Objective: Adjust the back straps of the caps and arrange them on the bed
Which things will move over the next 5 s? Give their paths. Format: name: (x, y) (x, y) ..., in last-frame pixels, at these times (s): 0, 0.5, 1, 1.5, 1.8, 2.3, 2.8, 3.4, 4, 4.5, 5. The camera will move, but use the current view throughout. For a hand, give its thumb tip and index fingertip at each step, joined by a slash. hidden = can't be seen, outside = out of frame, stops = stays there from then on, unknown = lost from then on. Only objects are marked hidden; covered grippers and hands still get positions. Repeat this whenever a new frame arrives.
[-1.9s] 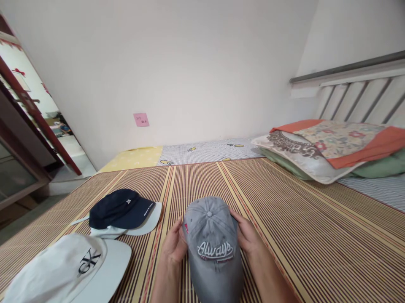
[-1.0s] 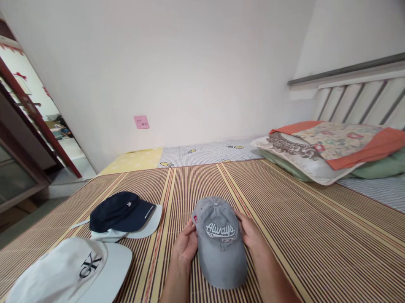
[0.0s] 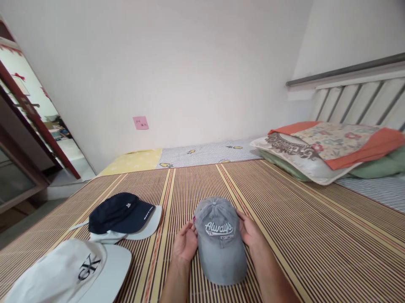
gray baseball cap with "Always" lettering: (220, 239) (220, 238) (219, 237) (219, 237) (218, 234) (222, 220) (239, 172) (249, 184) (249, 181) (252, 181) (254, 181)
left hand: (193, 222)/(193, 220) (190, 220)/(192, 218) (183, 230)/(185, 224) stops
right hand: (233, 206)/(229, 204) (231, 208)/(230, 210) (244, 218)/(245, 217) (229, 272)/(229, 278) (227, 267)/(233, 272) (233, 246)/(241, 250) (251, 182)/(254, 180) (265, 197)/(264, 197) (265, 191)/(263, 191) (264, 195)/(266, 195) (262, 196)/(268, 197)

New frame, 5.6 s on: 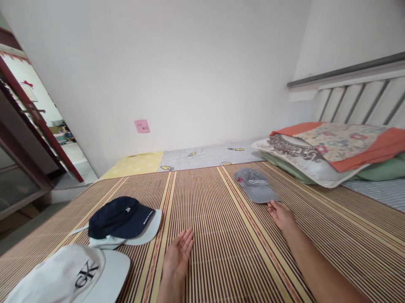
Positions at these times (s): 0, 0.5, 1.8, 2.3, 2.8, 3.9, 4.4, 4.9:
navy blue baseball cap: (121, 218) (121, 218) (121, 218) (121, 218) (121, 218) (120, 218) (117, 216) (158, 200)
right hand: (268, 200)/(272, 202) (272, 197)/(271, 199) (263, 212)/(266, 211) (193, 239)/(187, 238) (193, 240)/(188, 238) (200, 245)/(196, 247) stops

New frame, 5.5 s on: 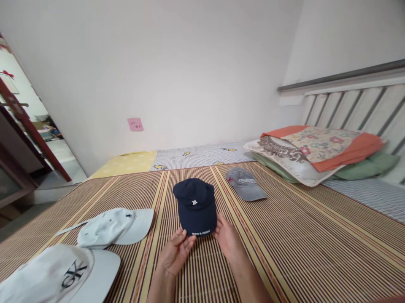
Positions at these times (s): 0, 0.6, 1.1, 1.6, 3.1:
navy blue baseball cap: (196, 206) (206, 212) (204, 212) (198, 210) (198, 247)
left hand: (187, 233)/(182, 228) (193, 234)/(188, 230) (197, 235)/(194, 231) (194, 232)/(189, 222) (181, 229)/(179, 221)
right hand: (218, 209)/(209, 211) (223, 215)/(220, 211) (222, 216)/(220, 208) (215, 219)/(214, 212) (214, 218)/(213, 213)

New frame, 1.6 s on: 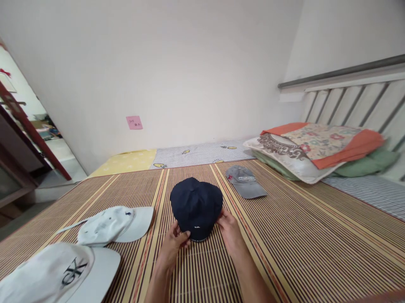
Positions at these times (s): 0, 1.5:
navy blue baseball cap: (197, 208) (198, 244)
left hand: (193, 230)/(188, 220) (181, 227)/(178, 218)

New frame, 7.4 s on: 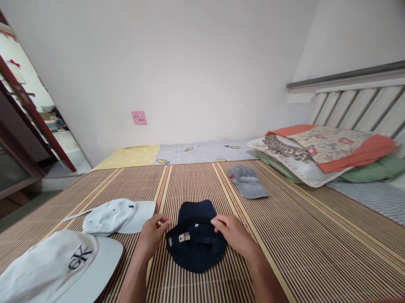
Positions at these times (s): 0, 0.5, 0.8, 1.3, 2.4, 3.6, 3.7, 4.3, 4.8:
left hand: (174, 220)/(169, 227) (183, 230)/(178, 231) (182, 230)/(175, 232) (180, 231)/(178, 227) (183, 252)/(187, 249) (192, 232)/(191, 235) (191, 232)/(191, 235) (191, 234)/(189, 235) (188, 233)/(189, 236)
right hand: (213, 220)/(216, 231) (216, 231)/(217, 230) (218, 231)/(221, 232) (215, 227)/(216, 225) (197, 259)/(197, 251) (209, 219)/(204, 210) (209, 217)/(203, 211) (203, 224)/(202, 225) (197, 233)/(198, 233)

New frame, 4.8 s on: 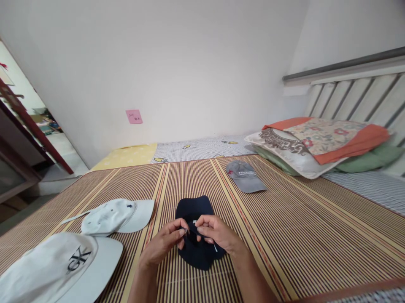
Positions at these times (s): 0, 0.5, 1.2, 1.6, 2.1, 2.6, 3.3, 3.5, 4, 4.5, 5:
left hand: (186, 230)/(187, 232) (186, 231)/(187, 232) (189, 231)/(188, 234) (192, 229)/(189, 236) (192, 231)/(189, 236) (192, 229)/(190, 234) (192, 227)/(190, 228) (193, 227)/(189, 229) (189, 232)/(189, 232) (191, 230)/(188, 233) (195, 235)/(191, 236)
right hand: (195, 229)/(196, 229) (195, 232)/(195, 233) (199, 236)/(195, 238) (197, 235)/(194, 236) (201, 244)/(199, 239) (204, 240)/(198, 240) (206, 241)/(203, 234) (209, 243)/(204, 239) (207, 233)/(202, 233) stops

